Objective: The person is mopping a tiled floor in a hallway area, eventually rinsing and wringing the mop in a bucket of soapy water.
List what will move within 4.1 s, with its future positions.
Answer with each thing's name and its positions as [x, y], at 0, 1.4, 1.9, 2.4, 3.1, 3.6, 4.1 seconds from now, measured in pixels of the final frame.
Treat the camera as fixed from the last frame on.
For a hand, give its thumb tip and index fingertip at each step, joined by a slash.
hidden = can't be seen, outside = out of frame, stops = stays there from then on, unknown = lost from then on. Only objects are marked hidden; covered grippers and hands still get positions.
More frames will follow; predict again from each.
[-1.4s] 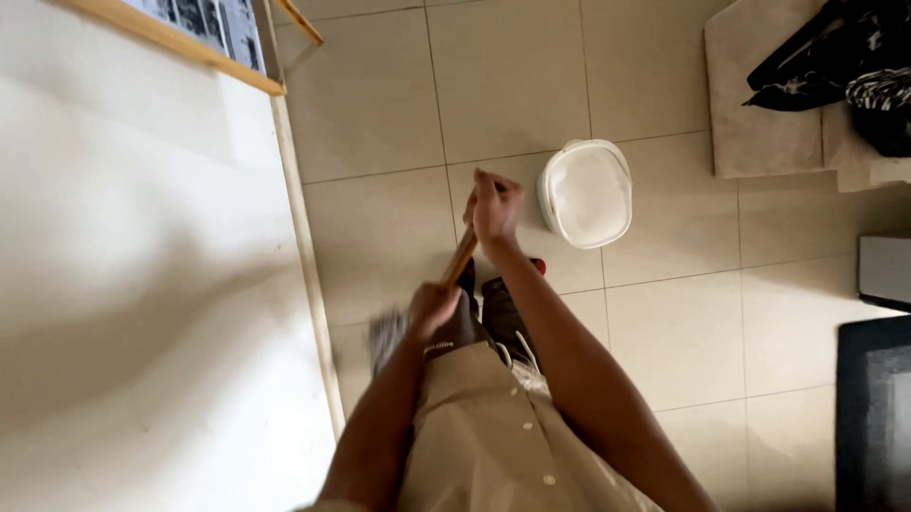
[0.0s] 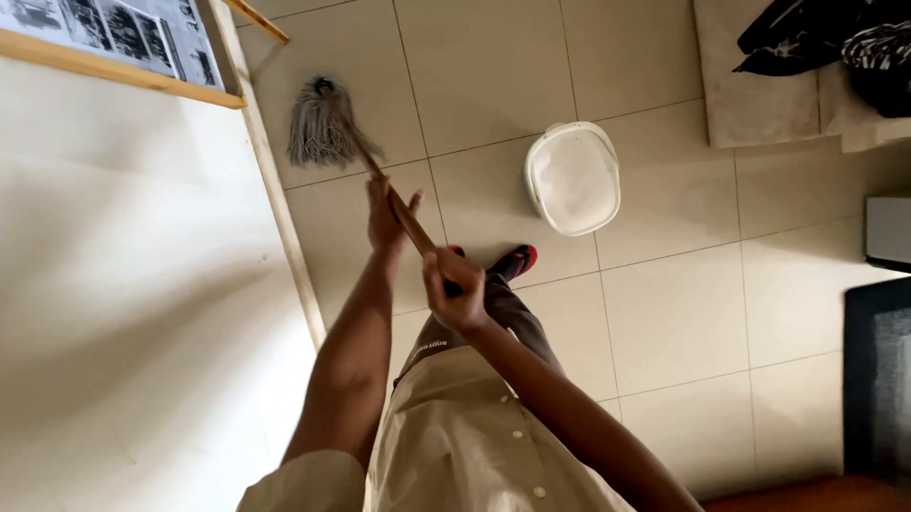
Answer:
string mop with wooden handle: [373, 171] [547, 203] [449, 185] [348, 199] [383, 295] [371, 253] [370, 204]
left hand: [422, 194]/[388, 176] [602, 224]/[589, 224] [486, 213]/[484, 214] [384, 203]/[374, 222] [397, 297]/[394, 321] [400, 219]/[394, 221] [413, 195]/[362, 187]
right hand: [429, 255]/[430, 271] [756, 275]/[705, 283] [570, 268]/[540, 281] [358, 236]/[368, 268] [358, 190]/[369, 228] [409, 234]/[416, 270] [440, 253]/[426, 254]

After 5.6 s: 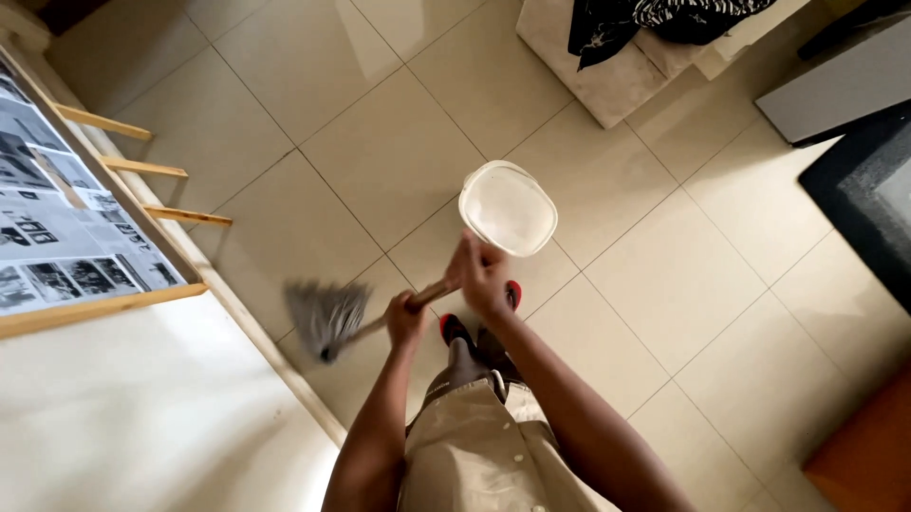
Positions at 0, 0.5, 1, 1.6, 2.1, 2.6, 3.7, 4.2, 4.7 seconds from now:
string mop with wooden handle: [387, 319] [386, 321] [400, 292] [423, 252] [413, 246] [419, 258] [513, 157] [517, 37] [600, 7]
left hand: [425, 298]/[415, 302] [406, 293]/[399, 304] [417, 260]/[413, 257] [426, 266]/[416, 266] [416, 269]/[401, 255] [423, 270]/[414, 262] [528, 177]/[523, 166] [521, 77]/[503, 73] [604, 72]/[584, 75]
right hand: [468, 234]/[458, 267] [395, 230]/[414, 270] [438, 194]/[437, 213] [477, 183]/[472, 193] [456, 188]/[452, 196] [472, 184]/[466, 196] [617, 103]/[612, 131] [575, 50]/[589, 66] outside/[639, 2]

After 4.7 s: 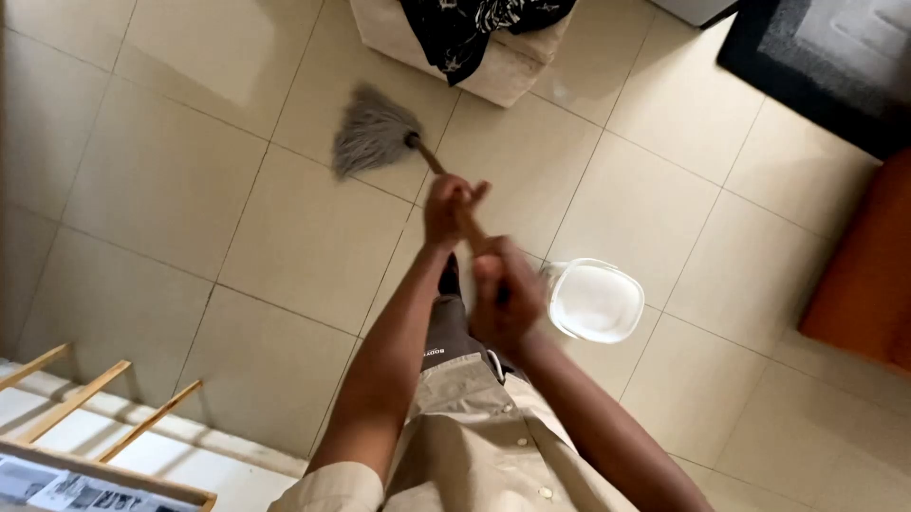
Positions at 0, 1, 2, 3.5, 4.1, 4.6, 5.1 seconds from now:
string mop with wooden handle: [444, 179] [385, 329] [178, 94] outside outside outside outside
left hand: [481, 183]/[463, 189] [411, 306]/[401, 310] [213, 110]/[223, 108] outside outside outside outside
right hand: [486, 261]/[482, 268] [408, 241]/[423, 262] [39, 2]/[121, 7] outside outside outside outside

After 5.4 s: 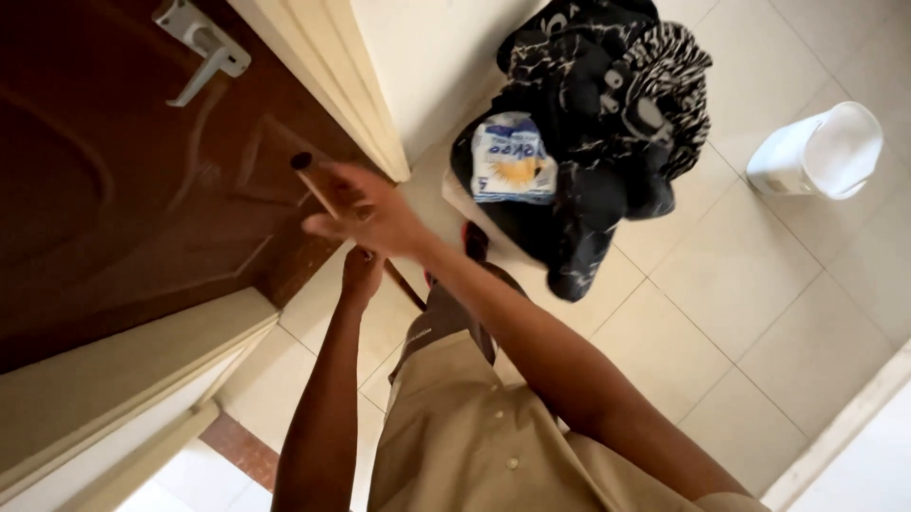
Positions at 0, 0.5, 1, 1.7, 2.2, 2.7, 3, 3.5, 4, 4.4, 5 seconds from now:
string mop with wooden handle: [363, 235] [213, 255] [265, 285] [301, 303] [284, 327] [235, 474] [276, 435] [311, 358] [350, 324] [388, 307] [434, 313]
left hand: [386, 239]/[381, 234] [271, 266]/[276, 256] [292, 275]/[289, 277] [317, 293]/[309, 299] [299, 305]/[289, 315] [266, 415]/[250, 423] [281, 412]/[291, 394] [341, 313]/[301, 335] [362, 295]/[345, 286] [437, 282]/[383, 265] [480, 295]/[446, 255]
right hand: [313, 220]/[318, 164] [70, 198]/[110, 215] [185, 190]/[186, 229] [215, 238]/[233, 260] [182, 276]/[190, 301] outside [220, 466]/[228, 474] [374, 395]/[400, 401] [429, 393]/[450, 408] [467, 414]/[476, 416] [473, 461]/[497, 460]

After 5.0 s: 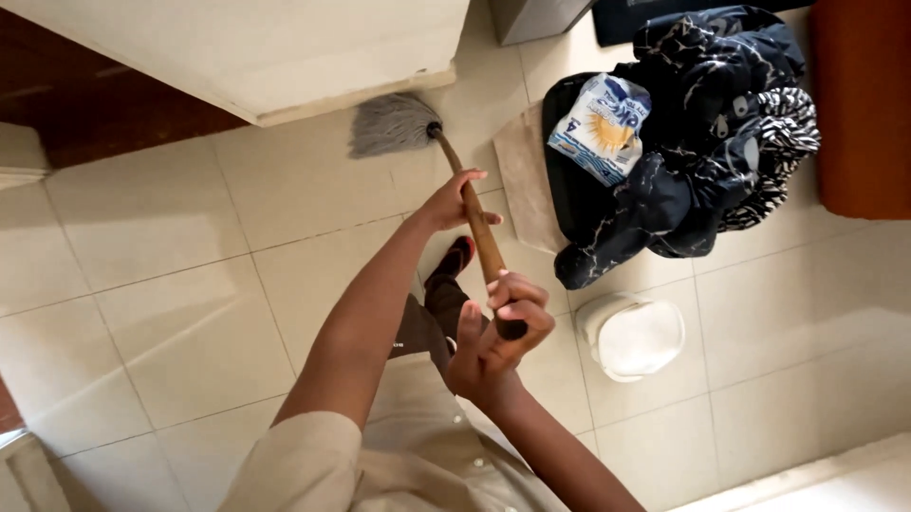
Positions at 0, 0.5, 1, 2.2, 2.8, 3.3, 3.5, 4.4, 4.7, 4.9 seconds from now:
string mop with wooden handle: [467, 192] [472, 236] [448, 277] [364, 309] [398, 356] [436, 359] [451, 357] [539, 395] [548, 414] [534, 430]
left hand: [496, 222]/[482, 172] [511, 251]/[498, 226] [492, 278]/[478, 269] [399, 280]/[388, 282] [405, 323]/[390, 323] [448, 308]/[422, 309] [463, 303]/[431, 300] [576, 347]/[553, 346] [564, 360]/[555, 354] [548, 371]/[541, 375]
right hand: [468, 306]/[500, 311] [452, 339]/[494, 354] [531, 361]/[554, 383] [456, 332]/[480, 334] [446, 356]/[457, 348] [501, 401]/[534, 410] [521, 448]/[560, 458] outside outside [740, 493]/[717, 499]

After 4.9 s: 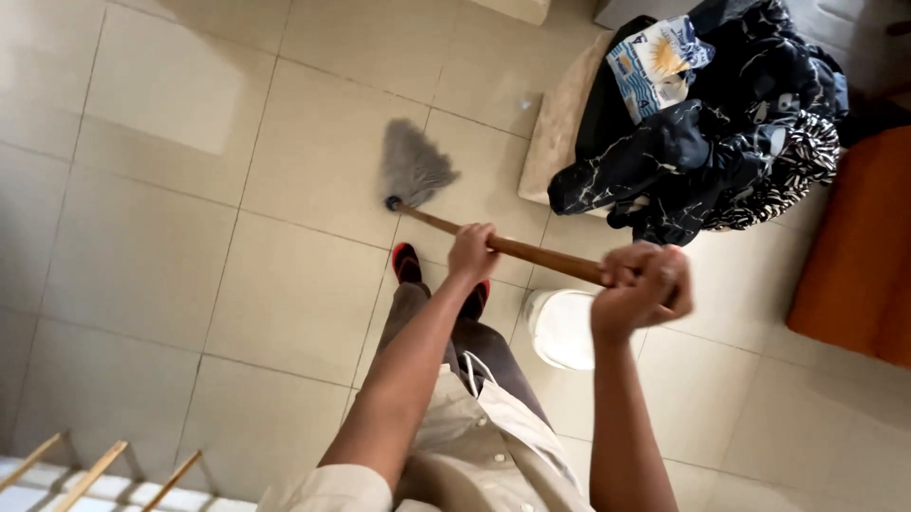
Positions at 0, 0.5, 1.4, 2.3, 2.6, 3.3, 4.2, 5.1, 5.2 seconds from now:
string mop with wooden handle: [473, 236] [416, 318] [398, 481] outside outside [342, 497] [399, 458] outside outside
left hand: [503, 241]/[494, 245] [439, 291]/[427, 296] [415, 426]/[403, 430] [405, 511]/outside [363, 481]/[364, 493] [335, 416]/[340, 399] [426, 401]/[422, 403] [439, 491]/[423, 485] [469, 463]/[442, 459]
right hand: [675, 253]/[640, 281] [533, 297]/[522, 322] [382, 471]/[407, 485] outside outside outside [512, 435]/[507, 451] outside outside

